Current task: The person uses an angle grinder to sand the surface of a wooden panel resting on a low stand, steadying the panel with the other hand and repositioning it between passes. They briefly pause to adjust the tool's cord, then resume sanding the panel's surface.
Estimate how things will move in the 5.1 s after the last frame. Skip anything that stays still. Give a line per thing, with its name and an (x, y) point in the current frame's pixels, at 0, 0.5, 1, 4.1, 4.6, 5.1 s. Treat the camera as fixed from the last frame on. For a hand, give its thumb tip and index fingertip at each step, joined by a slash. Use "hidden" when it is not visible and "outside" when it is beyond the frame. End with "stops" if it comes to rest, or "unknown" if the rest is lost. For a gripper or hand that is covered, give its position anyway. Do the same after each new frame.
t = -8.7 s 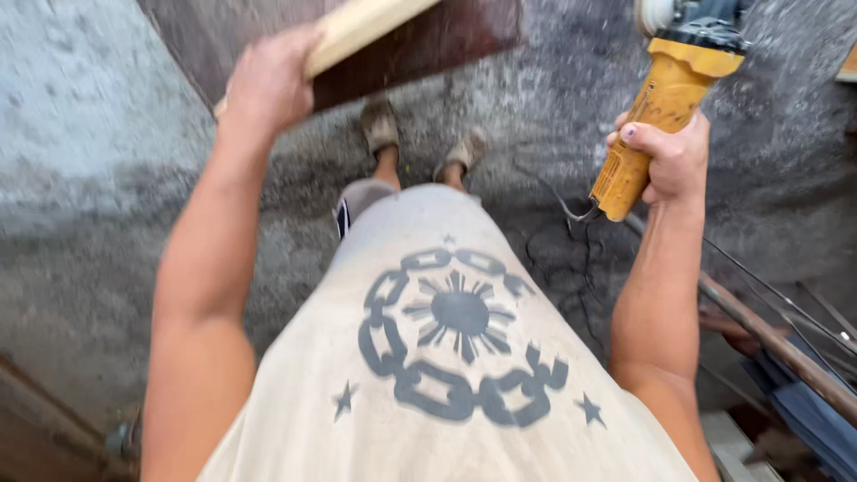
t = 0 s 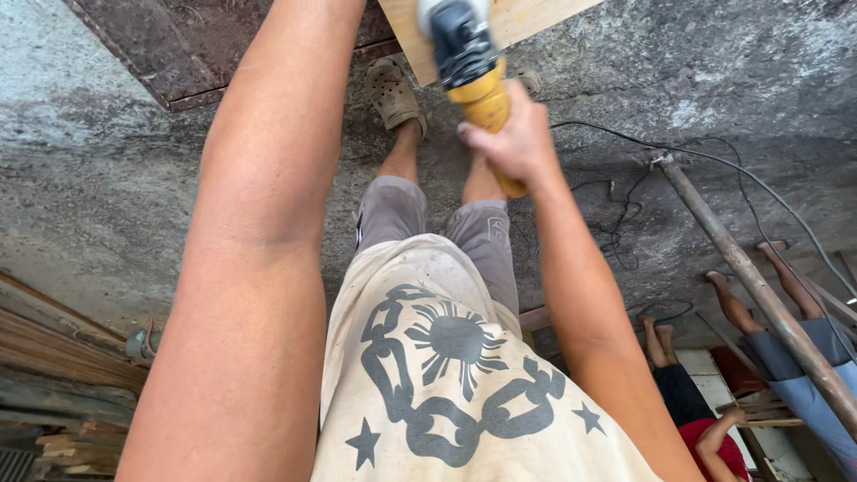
yellow angle grinder: (478, 87) (630, 40) outside (572, 7) outside outside
right hand: (465, 129)/(487, 94) (606, 27)/outside (619, 20)/outside (533, 51)/(546, 26) (532, 40)/(556, 10) (601, 8)/outside

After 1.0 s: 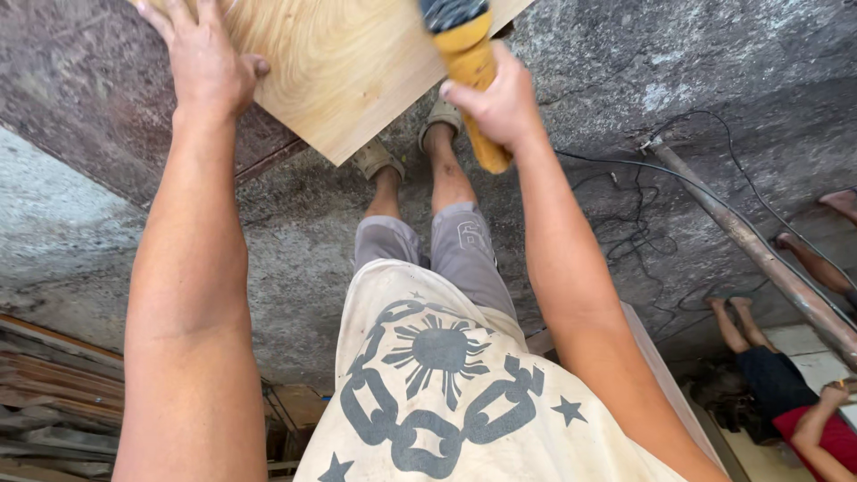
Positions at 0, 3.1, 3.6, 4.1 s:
yellow angle grinder: (467, 56) (405, 87) (390, 81) (440, 45)
light wooden panel: (355, 56) hidden hidden (333, 22)
right hand: (445, 88)/(466, 57) (385, 128)/(396, 103) (384, 119)/(403, 88) (423, 85)/(439, 58)

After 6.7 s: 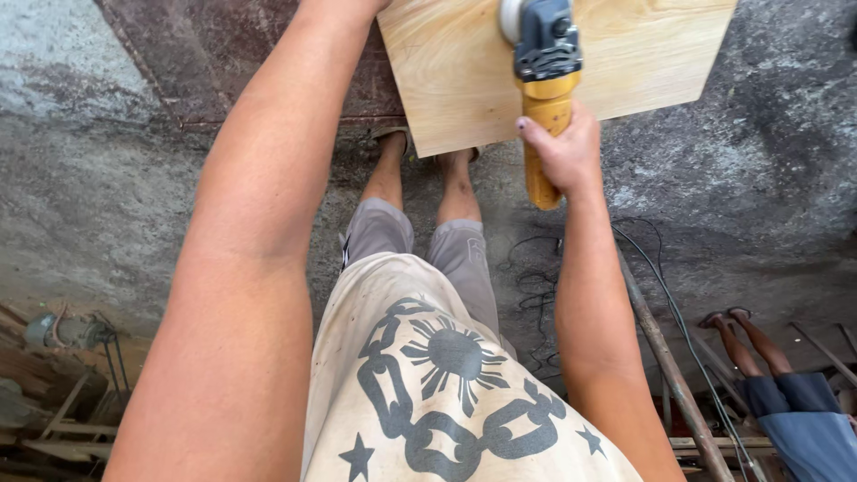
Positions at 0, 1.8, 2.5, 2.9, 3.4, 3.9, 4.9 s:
yellow angle grinder: (548, 88) (582, 59) (595, 93) (578, 105) (384, 104) (404, 68) (421, 32)
light wooden panel: hidden hidden hidden (538, 43) (500, 60) (485, 34) (498, 22)
right hand: (522, 120)/(535, 105) (560, 86)/(570, 70) (568, 126)/(575, 110) (549, 134)/(555, 122) (385, 142)/(404, 114) (400, 112)/(416, 91) (400, 63)/(419, 47)

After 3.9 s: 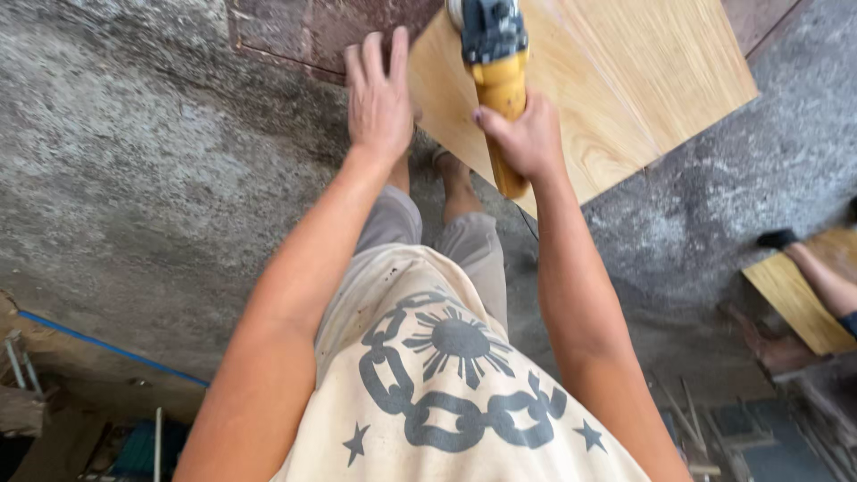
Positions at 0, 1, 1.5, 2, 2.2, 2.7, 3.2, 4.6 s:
yellow angle grinder: (498, 76) (539, 51) (570, 18) (657, 76) (681, 129) (586, 61) (660, 154) (658, 114)
light wooden panel: (589, 74) (594, 66) (598, 65) (572, 78) (568, 77) (548, 82) (548, 69) (579, 68)
left hand: (413, 96)/(404, 25) (411, 104)/outside (418, 110)/outside (417, 109)/(446, 2) (418, 111)/(444, 4) (414, 116)/(440, 8) (473, 129)/(479, 47) (534, 71)/outside
right hand: (482, 115)/(497, 101) (512, 72)/(526, 63) (538, 28)/(544, 32) (630, 77)/(632, 76) (656, 121)/(651, 118) (566, 68)/(577, 60) (631, 156)/(635, 145) (648, 114)/(642, 109)

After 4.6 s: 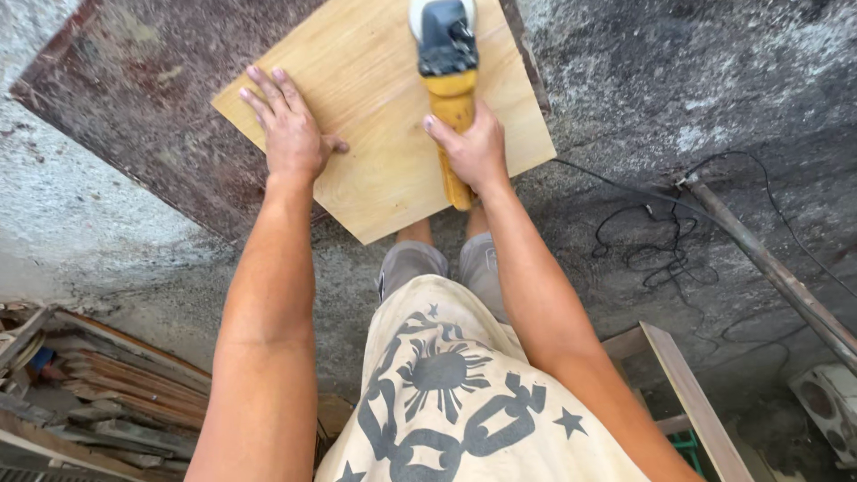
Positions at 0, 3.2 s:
yellow angle grinder: (451, 91) (407, 209)
right hand: (428, 110)/(445, 95) (410, 236)/(427, 210)

